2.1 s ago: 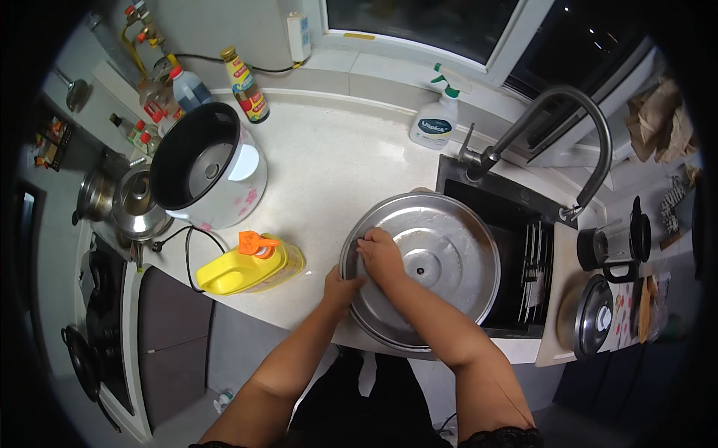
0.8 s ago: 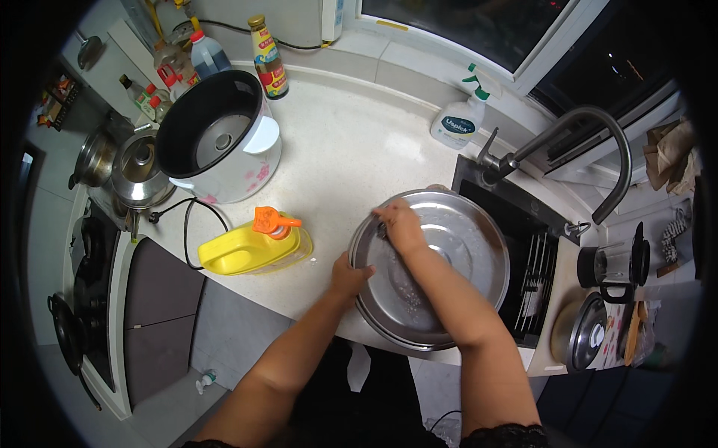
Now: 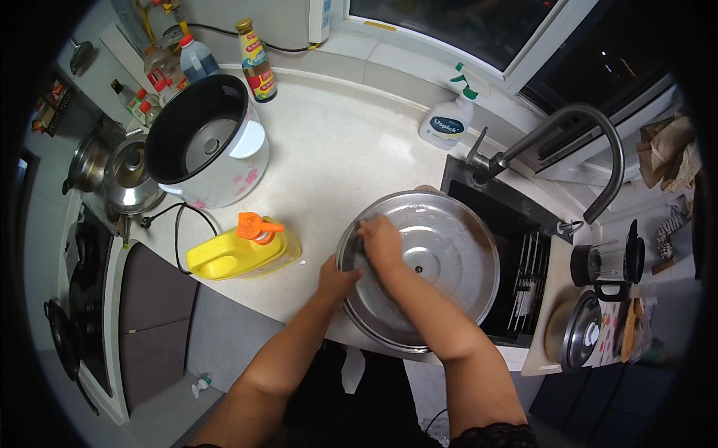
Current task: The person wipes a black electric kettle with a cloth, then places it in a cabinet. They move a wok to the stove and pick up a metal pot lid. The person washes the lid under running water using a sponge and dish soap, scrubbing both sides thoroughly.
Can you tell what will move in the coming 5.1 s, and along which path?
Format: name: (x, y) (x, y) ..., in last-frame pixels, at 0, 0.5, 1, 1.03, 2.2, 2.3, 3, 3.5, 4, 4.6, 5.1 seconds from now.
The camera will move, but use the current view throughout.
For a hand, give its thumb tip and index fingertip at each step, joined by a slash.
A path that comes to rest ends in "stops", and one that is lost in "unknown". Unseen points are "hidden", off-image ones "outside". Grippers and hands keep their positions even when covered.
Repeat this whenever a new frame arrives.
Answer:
steel wool scrubber: (361, 230) (409, 208) (416, 224) (398, 235) (416, 232) (426, 230) (410, 228) (416, 236) (429, 232) (456, 250) (367, 228)
right hand: (376, 218)/(378, 221) (408, 200)/(408, 199) (418, 225)/(417, 227) (406, 234)/(405, 235) (414, 233)/(414, 234) (424, 228)/(424, 229) (416, 227)/(419, 228) (417, 236)/(420, 236) (431, 236)/(433, 234) (462, 242)/(462, 240) (378, 230)/(376, 223)

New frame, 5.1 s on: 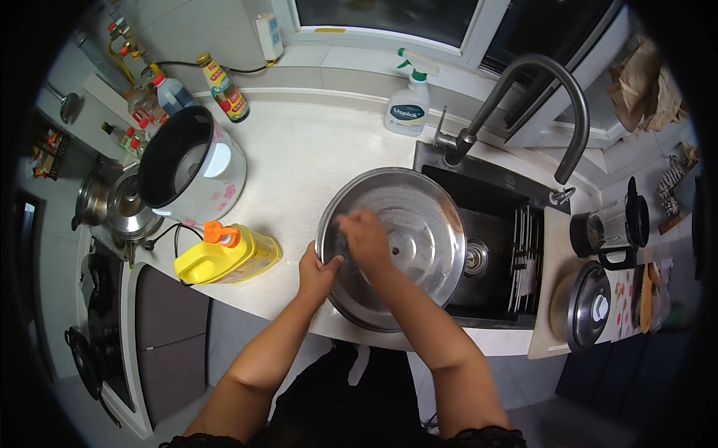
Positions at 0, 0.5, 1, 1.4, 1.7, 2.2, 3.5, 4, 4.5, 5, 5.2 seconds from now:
large stainless steel pot lid: (393, 250) (395, 251) (396, 253) (400, 254) (403, 251) (407, 254) (394, 254) stops
steel wool scrubber: (340, 223) (329, 235) (334, 229) (350, 216) (362, 206) (381, 191) (346, 196) (453, 250) (427, 254) (397, 258) (433, 225)
left hand: (342, 259)/(334, 243) (342, 254)/(333, 244) (349, 252)/(339, 243) (355, 250)/(343, 242) (354, 252)/(343, 242) (357, 255)/(345, 249) (341, 259)/(332, 258) (338, 262)/(331, 257) (336, 261)/(330, 253) (339, 260)/(333, 256) (341, 259)/(335, 256)
right hand: (351, 224)/(349, 218) (338, 228)/(333, 225) (340, 236)/(335, 228) (349, 239)/(338, 236) (350, 238)/(338, 237) (374, 194)/(369, 190) (358, 187)/(352, 187) (464, 232)/(462, 228) (371, 218)/(373, 203) (407, 242)/(411, 246) (423, 218)/(426, 221)

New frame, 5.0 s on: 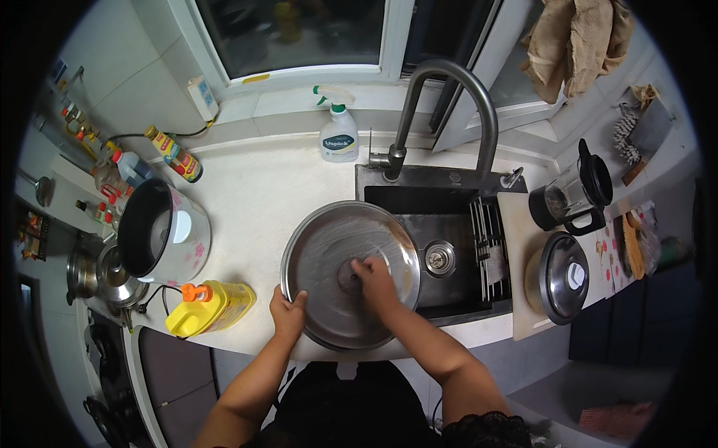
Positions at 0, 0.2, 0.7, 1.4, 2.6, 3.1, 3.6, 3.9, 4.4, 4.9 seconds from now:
steel wool scrubber: (357, 279) (383, 241) (327, 294) (333, 283) (344, 263) (317, 308) (314, 313) (333, 253) (311, 289) (335, 303)
left hand: (303, 292)/(297, 290) (305, 291)/(299, 290) (305, 291)/(299, 290) (307, 291)/(300, 286) (310, 287)/(303, 287) (290, 276)/(298, 284) (289, 280)/(295, 290) (297, 283)/(296, 292) (301, 292)/(296, 296) (297, 301)/(303, 301)
right hand: (362, 262)/(368, 264) (372, 237)/(377, 239) (330, 289)/(322, 283) (332, 281)/(334, 278) (342, 263)/(335, 257) (324, 304)/(310, 299) (316, 303)/(306, 298) (333, 255)/(330, 252) (319, 282)/(317, 279) (337, 305)/(337, 301)

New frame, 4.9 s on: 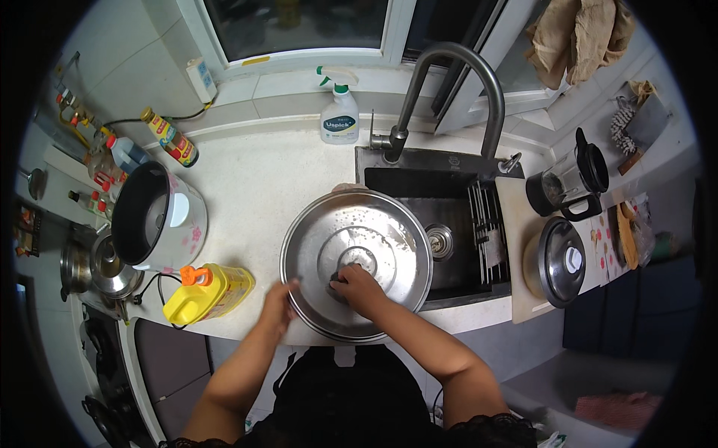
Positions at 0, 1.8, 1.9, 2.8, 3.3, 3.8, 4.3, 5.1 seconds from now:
steel wool scrubber: (335, 286) (361, 257) (366, 261) (386, 255) (339, 244) (324, 245) (309, 236) (317, 231)
left hand: (297, 285)/(303, 285) (316, 289)/(306, 279) stops
right hand: (338, 288)/(337, 283) (356, 264)/(361, 263) (364, 262)/(368, 260) (384, 260)/(389, 260) (339, 245)/(345, 248) (326, 246)/(320, 243) (315, 237)/(308, 232) (321, 226)/(311, 222)

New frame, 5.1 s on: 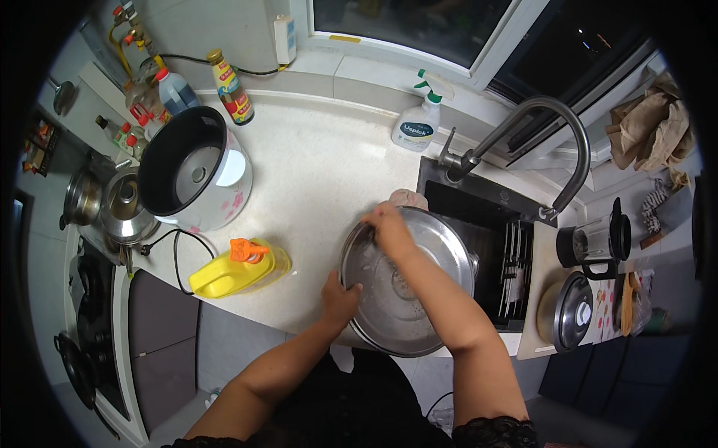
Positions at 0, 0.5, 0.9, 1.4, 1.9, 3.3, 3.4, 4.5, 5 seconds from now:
steel wool scrubber: (369, 230) (361, 228) (368, 230) (387, 215) (399, 218) (403, 232) (391, 228) (374, 249) (355, 246)
left hand: (358, 285)/(347, 275) (363, 286)/(351, 275) (365, 283)/(355, 272) (370, 282)/(357, 277) (371, 282)/(357, 280) (365, 280)/(355, 278) (366, 280)/(355, 277) (351, 302)/(347, 284) (349, 285)/(344, 266)
right hand: (375, 225)/(366, 219) (369, 221)/(358, 222) (371, 231)/(363, 228) (398, 217)/(389, 214) (404, 219)/(396, 215) (409, 221)/(405, 213) (392, 229)/(386, 224) (381, 245)/(372, 239) (365, 245)/(354, 240)

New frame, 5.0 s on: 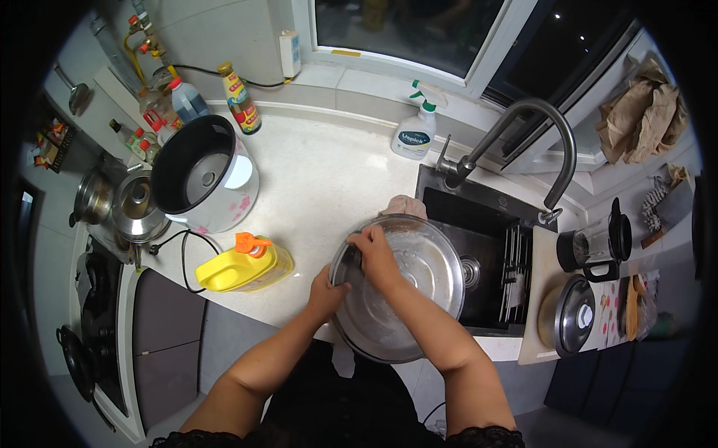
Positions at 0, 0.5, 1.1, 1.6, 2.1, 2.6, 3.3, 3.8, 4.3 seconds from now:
steel wool scrubber: (355, 249) (416, 233) (366, 225) (400, 233) (396, 234) (409, 232) (402, 232) (407, 231) (428, 247)
right hand: (364, 248)/(353, 243) (421, 228)/(420, 222) (370, 224)/(375, 223) (405, 225)/(407, 225) (399, 226)/(402, 229) (412, 225)/(414, 230) (405, 228)/(406, 227) (407, 225)/(406, 223) (427, 247)/(427, 245)

